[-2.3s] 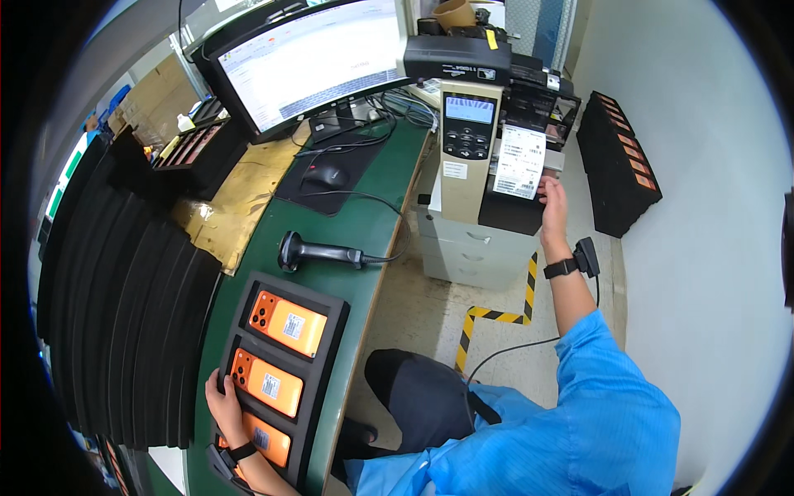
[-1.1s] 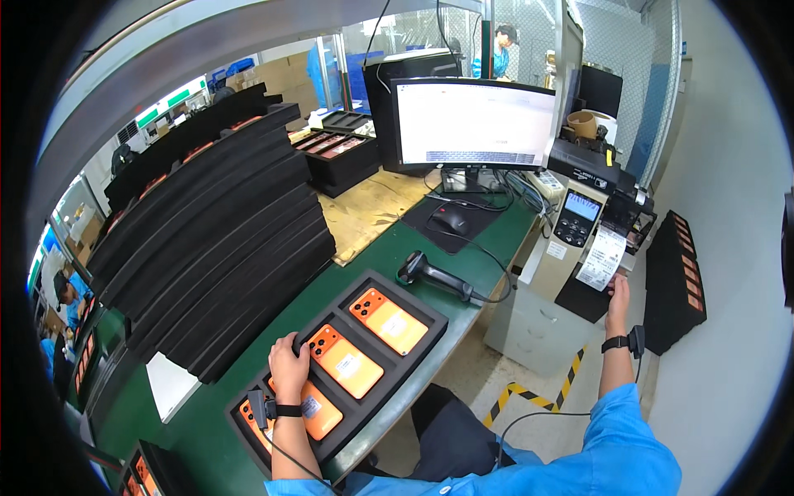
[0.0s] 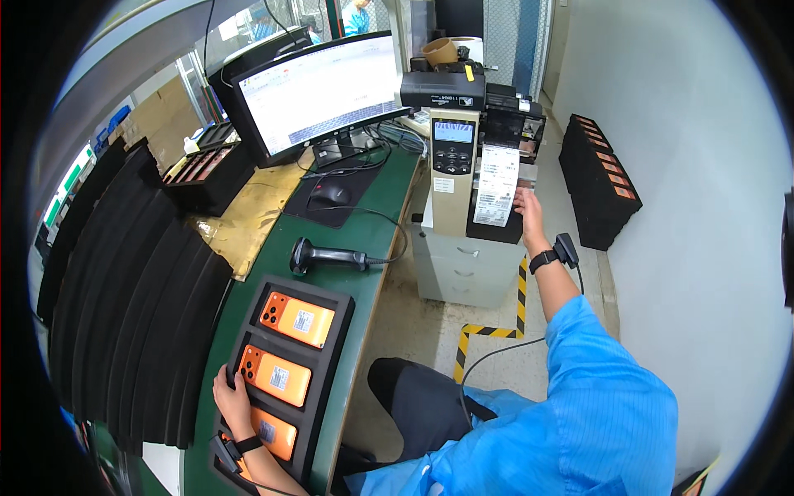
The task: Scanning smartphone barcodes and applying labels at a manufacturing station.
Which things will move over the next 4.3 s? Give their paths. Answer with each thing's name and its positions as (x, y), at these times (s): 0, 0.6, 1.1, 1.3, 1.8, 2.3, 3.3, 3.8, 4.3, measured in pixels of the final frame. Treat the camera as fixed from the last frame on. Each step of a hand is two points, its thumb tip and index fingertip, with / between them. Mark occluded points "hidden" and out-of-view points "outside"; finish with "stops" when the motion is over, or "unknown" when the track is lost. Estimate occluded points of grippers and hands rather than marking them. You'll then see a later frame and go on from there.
white barcode label strip: (496, 186) (494, 192) (495, 196) (496, 197) (482, 197) (332, 447) (373, 421) (340, 371) (323, 346)
white barcode label: hidden hidden hidden hidden hidden hidden (415, 393) (415, 339) (387, 262)
left hand: (235, 376)/(223, 367) (236, 376)/(224, 368) (236, 376)/(224, 368) (236, 376)/(224, 368) (235, 373)/(220, 362) (418, 419)/(399, 388) (382, 417)/(379, 418) (364, 364)/(363, 362) (345, 349)/(344, 352)
right hand: (522, 191)/(512, 192) (508, 208)/(504, 208) (508, 219)/(505, 220) (508, 222)/(505, 225) (485, 220)/(480, 220) (423, 398)/(418, 390) (390, 376)/(387, 374) (397, 298)/(390, 328) (405, 259)/(403, 266)

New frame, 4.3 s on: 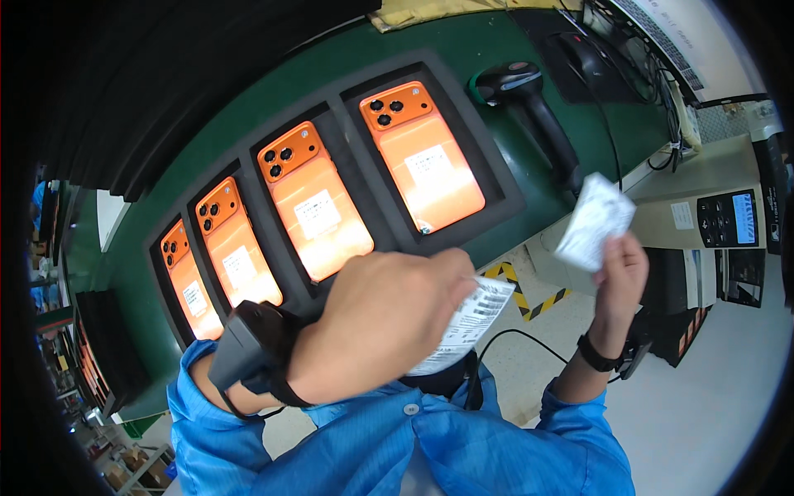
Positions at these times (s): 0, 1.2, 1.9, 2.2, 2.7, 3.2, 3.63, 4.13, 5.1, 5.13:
orange smartphone: (422, 156) (392, 128) (403, 159) stops
orange smartphone: (314, 202) (314, 202) (314, 202) (314, 202) (314, 202) (314, 202) (305, 186) (275, 179) (289, 220) (289, 220)
white barcode label strip: (469, 322) (457, 263) (460, 264) (414, 381) (378, 407) (381, 376) (357, 325) (352, 300) (358, 329) (358, 341)
white barcode label: (594, 223) (411, 98) (391, 85) stops
white barcode label: hidden hidden hidden hidden hidden (458, 139) (338, 103) (336, 136) (319, 146) (319, 146)
left hand: (463, 291)/(454, 287) (445, 218)/(445, 208) (445, 237)/(442, 231) (412, 342)/(400, 324) (365, 391)/(356, 387) (362, 330)/(356, 322) (354, 271)/(367, 249) (336, 277)/(333, 264) (342, 327)/(334, 316) (341, 336)/(331, 326)
right hand: (606, 240)/(591, 236) (416, 88)/(424, 91) (523, 211)/(531, 161) (435, 342)/(439, 327) (382, 375)/(387, 360) (504, 121)/(495, 95) (381, 78)/(381, 77) (359, 119)/(363, 119) (382, 310)/(376, 286) (375, 323)/(371, 316)

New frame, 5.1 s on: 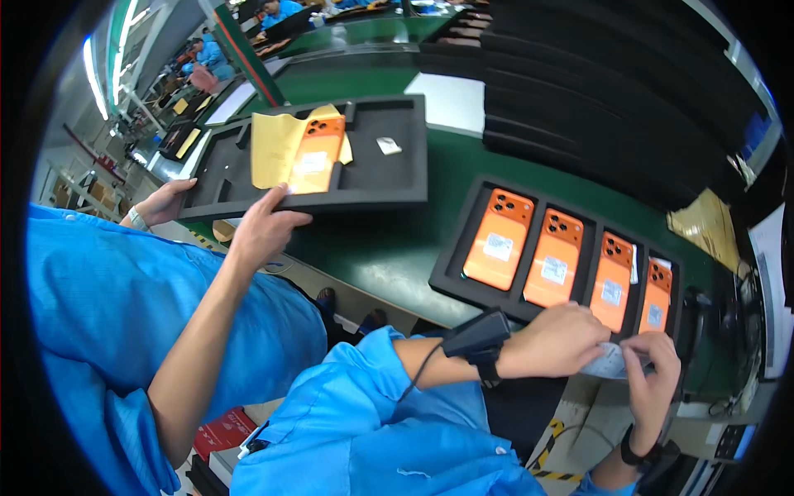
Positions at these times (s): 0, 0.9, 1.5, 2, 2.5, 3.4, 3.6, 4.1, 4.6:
orange smartphone: (555, 258) (555, 258) (558, 245) (559, 234) (554, 258) stops
orange smartphone: (499, 238) (499, 238) (499, 238) (499, 238) (499, 238) (492, 221) (488, 220) (495, 239) (498, 240)
white barcode label strip: (605, 361) (565, 365) (552, 314) (562, 298) (575, 272) (557, 223) (524, 219) stops
white barcode label: hidden (579, 375) (625, 268) (577, 240) (584, 239) (584, 239) (584, 239) (584, 239) (584, 247)
left hand: (598, 353)/(592, 345) (562, 346)/(559, 344) (569, 300)/(570, 292) (565, 280)/(564, 276) (558, 256)/(556, 252) (508, 265)/(511, 250) (490, 249)/(493, 235) (482, 246)/(498, 215) (455, 270)/(443, 228)
right hand: (628, 356)/(631, 351) (582, 343)/(578, 345) (640, 238)/(638, 237) (586, 221)/(587, 220) (592, 283)/(590, 283) (583, 227)/(580, 224) (544, 213)/(545, 210) (595, 233)/(602, 208) (668, 313)/(688, 300)

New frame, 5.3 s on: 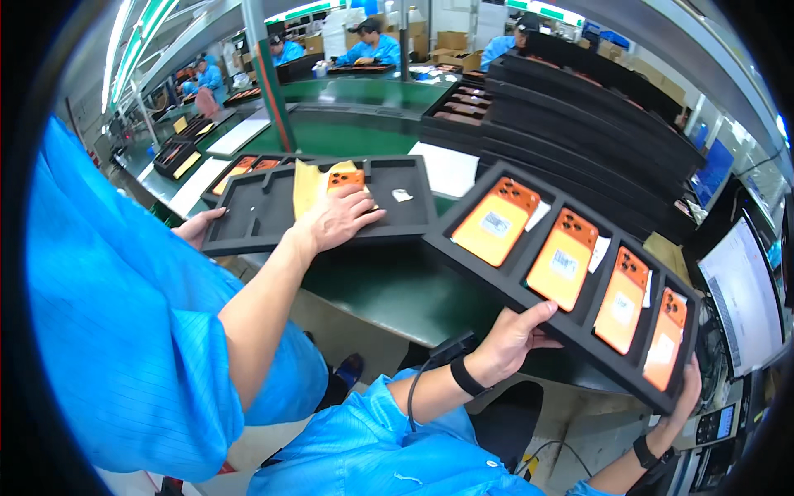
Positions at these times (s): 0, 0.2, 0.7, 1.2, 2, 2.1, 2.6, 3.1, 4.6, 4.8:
black foam tray with four phone slots: (589, 283) (631, 217) (618, 67) hidden hidden hidden hidden hidden hidden hidden
orange smartphone: (665, 339) (710, 294) (692, 110) hidden hidden hidden hidden hidden hidden hidden
orange smartphone: (622, 300) (669, 240) (653, 76) hidden hidden hidden hidden hidden hidden hidden
orange smartphone: (563, 258) (591, 182) (600, 45) hidden hidden hidden hidden hidden hidden hidden
orange smartphone: (496, 221) (500, 135) (527, 20) hidden hidden hidden hidden hidden hidden hidden
white barcode label strip: (537, 215) (559, 129) hidden hidden hidden hidden hidden hidden hidden hidden
white barcode label: (646, 289) (695, 231) hidden hidden hidden hidden hidden hidden hidden hidden
white barcode label: (598, 253) (634, 180) hidden hidden hidden hidden hidden hidden hidden hidden
black foam tray with one phone and yellow paper: (323, 205) (323, 205) (323, 205) (323, 205) (416, 249) (456, 262) (499, 283) (504, 290) (514, 297) (514, 297)
left hand: (549, 304)/(558, 301) (593, 232)/(602, 222) (605, 44)/(607, 51) (489, 271)/(501, 268) (454, 307)/(457, 291) (491, 331)/(489, 309) (530, 355)/(532, 334) (532, 361)/(536, 342) (629, 382)/(643, 365) (622, 387)/(630, 377)
right hand: (687, 367)/(686, 350) (687, 373)/(690, 357) (567, 358)/(576, 343) (570, 360)/(576, 343) (570, 359)/(576, 344) (571, 362)/(578, 348) (568, 365)/(574, 360) (554, 374)/(573, 361) (644, 377)/(646, 374) (683, 349)/(691, 345)

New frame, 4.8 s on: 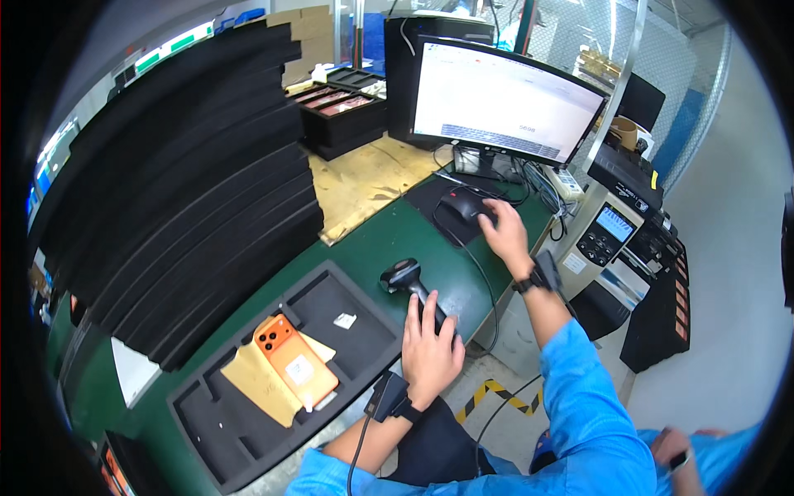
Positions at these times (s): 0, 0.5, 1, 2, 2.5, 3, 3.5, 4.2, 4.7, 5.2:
left hand: (458, 340)/(454, 324) (461, 335)/(456, 330) (461, 335)/(458, 331) (461, 335)/(457, 331) (462, 335)/(458, 331) (462, 335)/(458, 330) (462, 334)/(459, 330) (463, 334)/(458, 330) (456, 330)/(424, 294) (436, 304)/(417, 294)
right hand: (481, 220)/(485, 206) (452, 213)/(451, 194) (450, 211)/(447, 194) (447, 211)/(446, 195) (448, 211)/(446, 195) (450, 213)/(453, 189) (451, 212)/(456, 191) (451, 214)/(450, 194) stops

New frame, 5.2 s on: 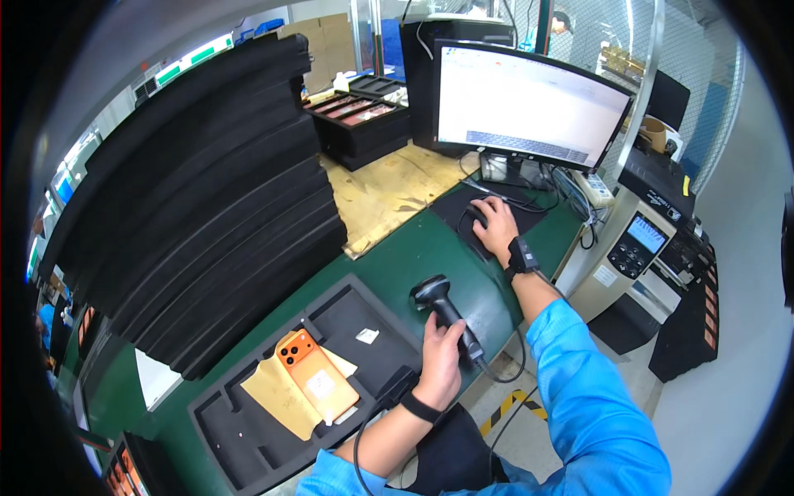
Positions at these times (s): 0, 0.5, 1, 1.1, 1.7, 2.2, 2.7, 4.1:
black handheld barcode scanner: (444, 309) (407, 352) (321, 410) (320, 417) (318, 341) (410, 293) (405, 281) (412, 278)
black computer mouse: (481, 215) (484, 209) (481, 210) (477, 210) (550, 216) (501, 212) (497, 218) (494, 217)
left hand: (461, 321)/(442, 309) (430, 369)/(413, 349) (328, 416)/(348, 407) (319, 429)/(342, 420) (381, 348)/(349, 329) (438, 300)/(393, 293) (432, 292)/(390, 284) (439, 293)/(395, 283)
right hand: (478, 223)/(476, 204) (478, 219)/(476, 206) (474, 212)/(478, 192) (474, 216)/(475, 197) (538, 217)/(551, 207) (493, 221)/(495, 204) (488, 228)/(491, 207) (486, 226)/(495, 202)

